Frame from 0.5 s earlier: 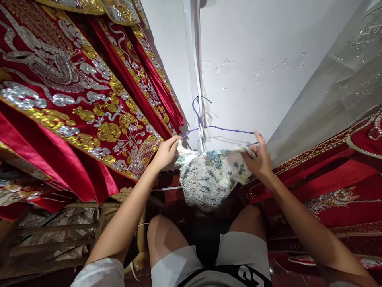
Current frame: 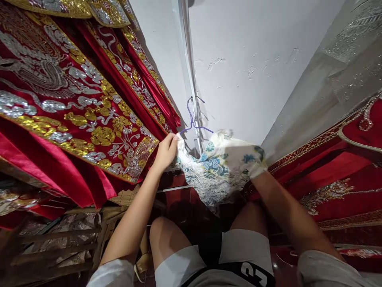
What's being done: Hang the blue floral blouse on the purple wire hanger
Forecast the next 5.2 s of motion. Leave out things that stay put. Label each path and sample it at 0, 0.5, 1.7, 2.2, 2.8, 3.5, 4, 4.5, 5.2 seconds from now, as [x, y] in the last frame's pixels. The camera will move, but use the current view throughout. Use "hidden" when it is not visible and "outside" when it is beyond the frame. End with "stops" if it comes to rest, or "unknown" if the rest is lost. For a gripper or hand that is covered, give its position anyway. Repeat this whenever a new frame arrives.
blue floral blouse: [214, 169] [213, 164] [193, 163] [192, 169] [201, 163] [205, 165] [203, 166] [208, 160] [199, 196]

